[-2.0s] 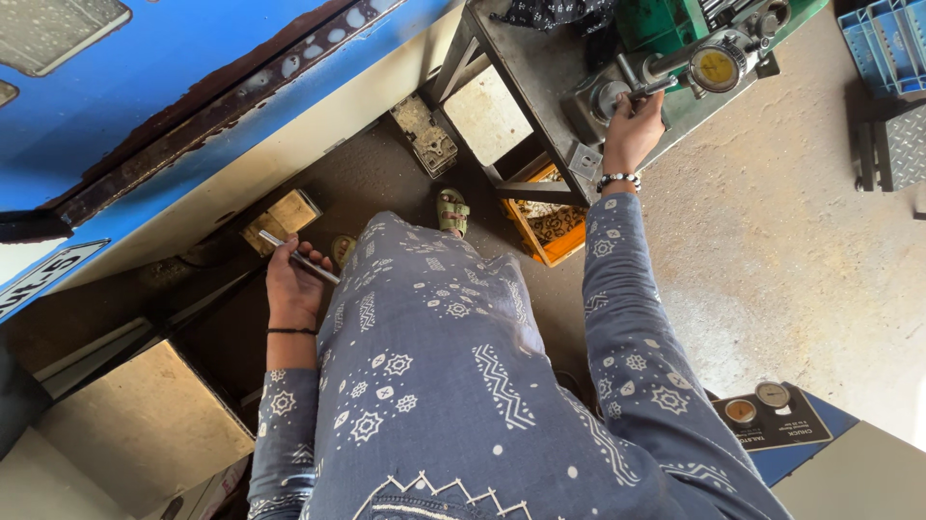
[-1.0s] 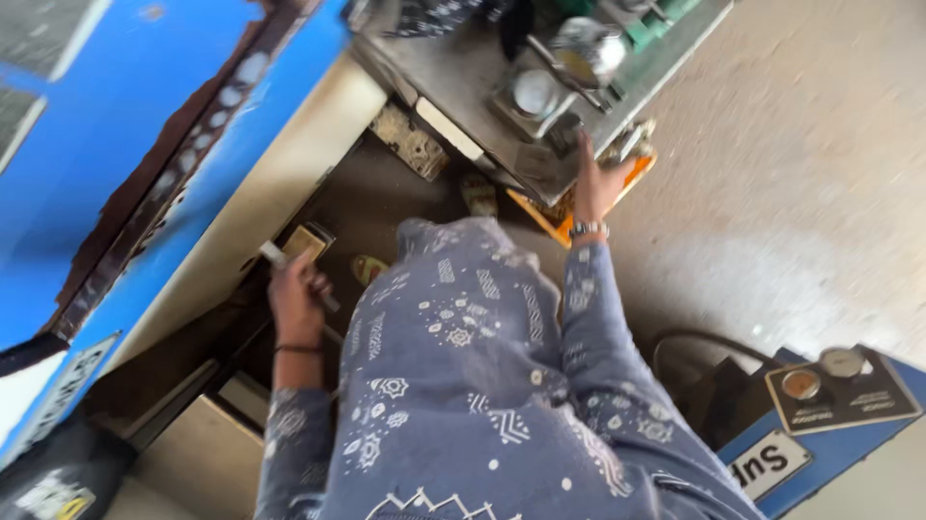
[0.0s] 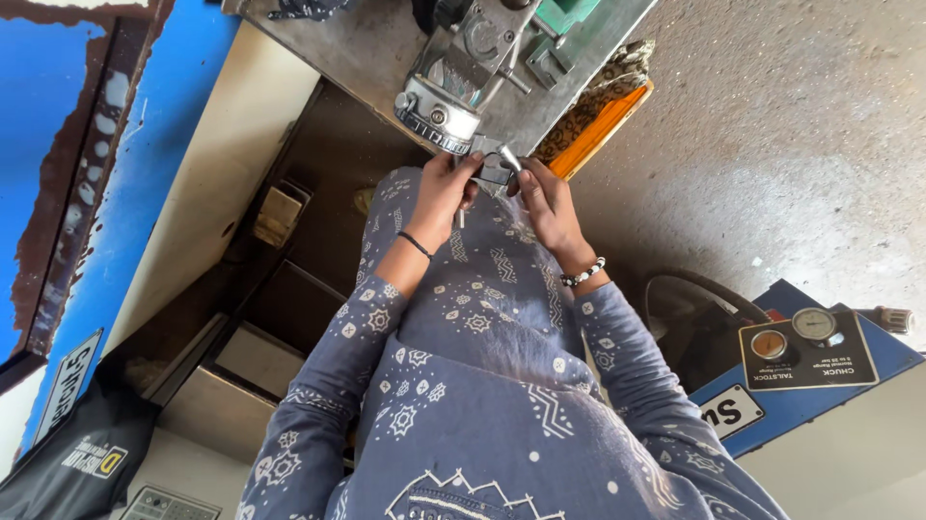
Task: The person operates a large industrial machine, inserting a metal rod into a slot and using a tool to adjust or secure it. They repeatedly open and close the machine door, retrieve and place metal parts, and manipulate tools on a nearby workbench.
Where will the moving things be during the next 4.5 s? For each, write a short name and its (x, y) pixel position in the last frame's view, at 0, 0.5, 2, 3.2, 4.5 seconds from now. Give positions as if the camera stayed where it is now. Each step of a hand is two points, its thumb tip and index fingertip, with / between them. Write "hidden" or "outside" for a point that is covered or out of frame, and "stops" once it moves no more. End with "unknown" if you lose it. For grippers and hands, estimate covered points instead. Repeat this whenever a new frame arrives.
steel rod: (462, 195) (460, 189) (458, 170) (391, 181) (389, 202)
steel rod: (512, 160) (505, 180) (578, 64) (409, 157) (429, 180)
U-shaped steel snap gauge: (547, 62) (547, 62) (571, 79) (418, 172) (424, 187)
dark slotted gauge plate: (495, 170) (497, 173) (494, 142) stops
left hand: (479, 154)/(476, 162) (480, 172)/(481, 177) (469, 151)/(471, 149) (398, 161)/(401, 163) (402, 178)/(414, 167)
right hand: (523, 172)/(512, 169) (507, 195)/(504, 187) (542, 100)/(583, 77) (439, 183)/(438, 164) (448, 203)/(459, 195)

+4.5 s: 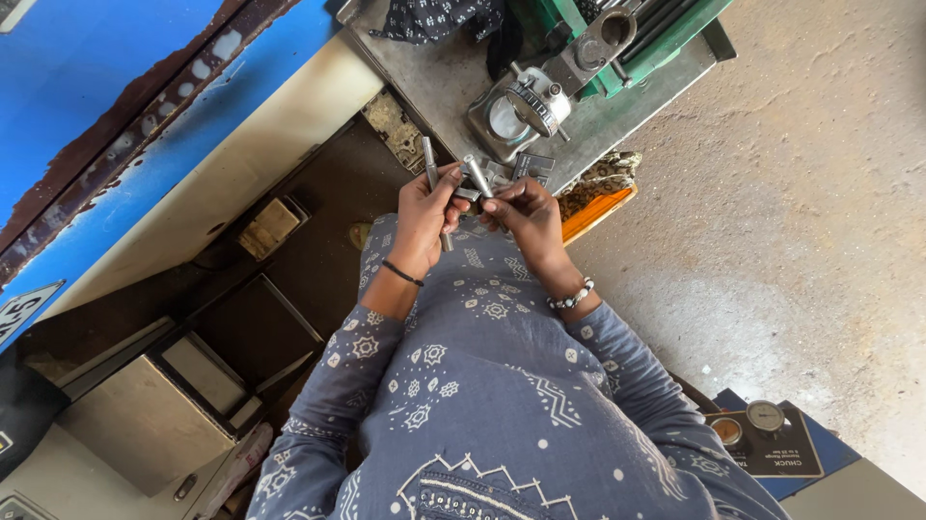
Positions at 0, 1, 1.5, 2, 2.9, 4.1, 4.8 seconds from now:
steel rod: (435, 192) (440, 202) (450, 223) (445, 251) (434, 233) (465, 224) (435, 189)
steel rod: (479, 179) (483, 213) (546, 323) (526, 325) (531, 301) (522, 287) (518, 246)
U-shaped steel snap gauge: (467, 189) (483, 199) (506, 240) (510, 271) (509, 248) (521, 243) (501, 206)
left hand: (455, 172)/(465, 169) (463, 186)/(479, 175) (489, 234)/(510, 207) (489, 266)/(515, 231) (482, 245)/(513, 205) (505, 238)/(532, 223) (474, 193)/(506, 187)
right hand: (490, 202)/(501, 198) (495, 230)/(497, 219) (507, 294)/(537, 288) (552, 314)/(548, 279) (549, 305)/(544, 282) (518, 310)/(505, 271) (540, 256)/(529, 236)

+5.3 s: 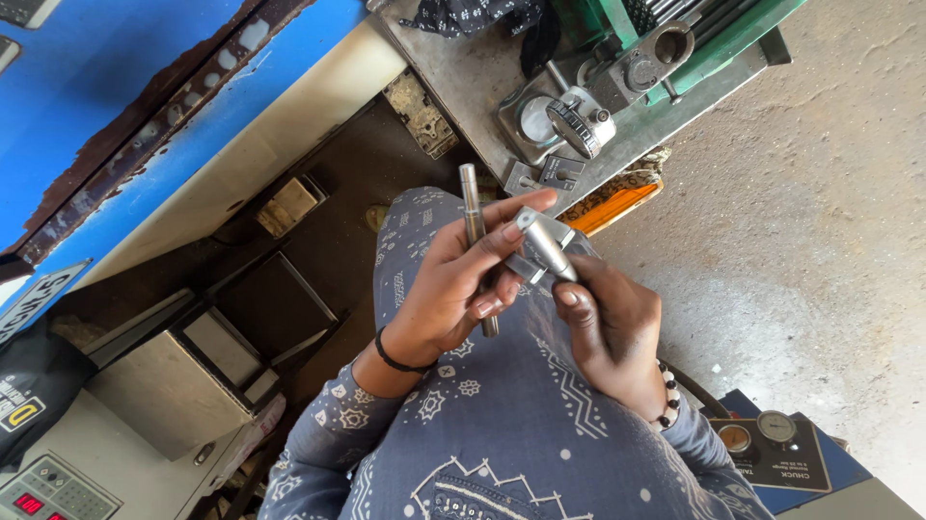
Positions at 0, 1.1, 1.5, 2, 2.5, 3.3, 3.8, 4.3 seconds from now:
steel rod: (477, 248) (478, 244) (486, 200) (451, 85) (426, 141) (454, 214) (405, 173) outside
steel rod: (547, 248) (537, 300) (525, 261) (781, 36) (723, 2) hidden hidden hidden
U-shaped steel snap gauge: (544, 248) (532, 258) (538, 222) (477, 83) (482, 67) stops
blue sliding machine door with windows: (80, 79) (80, 79) (80, 79) (80, 79) (80, 79) (80, 79) (80, 79) outside
left hand: (512, 227)/(549, 197) (519, 258)/(552, 219) (524, 213)/(537, 217) (473, 84)/(473, 96) (443, 130)/(450, 129) (453, 209)/(481, 192) (224, 58)/(203, 28) outside
right hand: (566, 285)/(561, 263) (542, 303)/(526, 277) (519, 284)/(526, 256) (773, 36)/(763, 21) outside (462, 255)/(457, 219) (419, 200)/(398, 175) outside

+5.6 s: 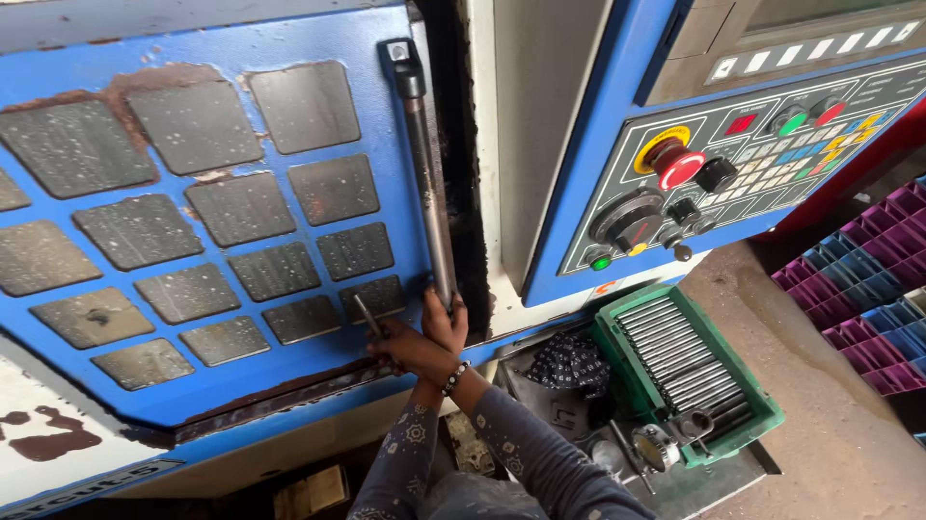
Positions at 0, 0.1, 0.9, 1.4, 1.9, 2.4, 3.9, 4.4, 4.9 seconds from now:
blue sliding machine door with windows: (203, 217) (203, 214) (191, 207) (184, 207) (183, 208) (208, 234) stops
right hand: (366, 345)/(367, 337) (361, 340)/(363, 334) (363, 337)/(369, 336) (377, 347)/(384, 347) (372, 340)/(374, 343) (377, 344)/(381, 346) (377, 349)/(380, 354) (382, 355)/(378, 354) (380, 358)/(374, 352)

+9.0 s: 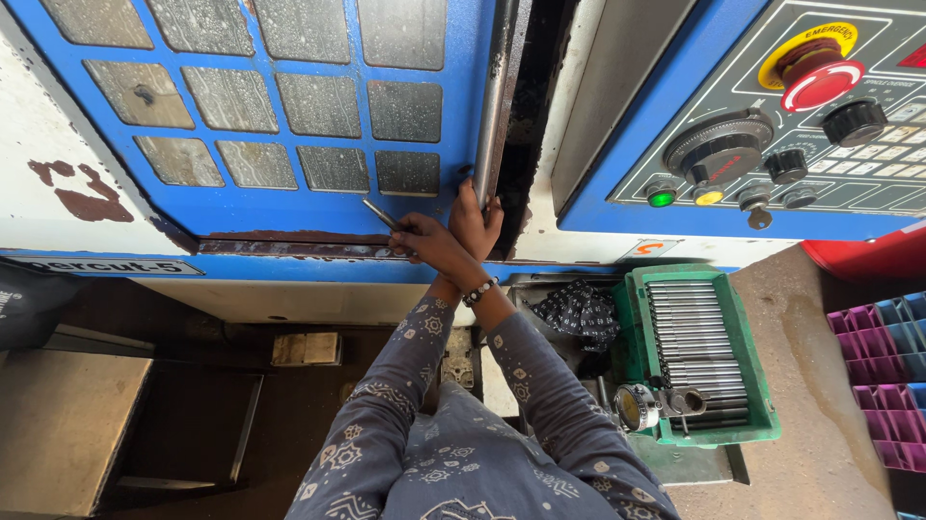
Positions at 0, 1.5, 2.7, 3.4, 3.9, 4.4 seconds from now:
steel rod: (386, 220) (386, 227) (370, 227) (409, 190) (421, 194) (413, 203)
blue sliding machine door with windows: (271, 58) (264, 54) (289, 35) (277, 34) (269, 36) (269, 36)
left hand: (496, 199)/(475, 178) (495, 203)/(474, 179) (496, 214)/(486, 201) stops
right hand: (396, 233)/(394, 232) (394, 243)/(396, 241) (380, 239)/(388, 235) (404, 205)/(403, 206) (419, 193)/(415, 195) (406, 198)/(404, 201)

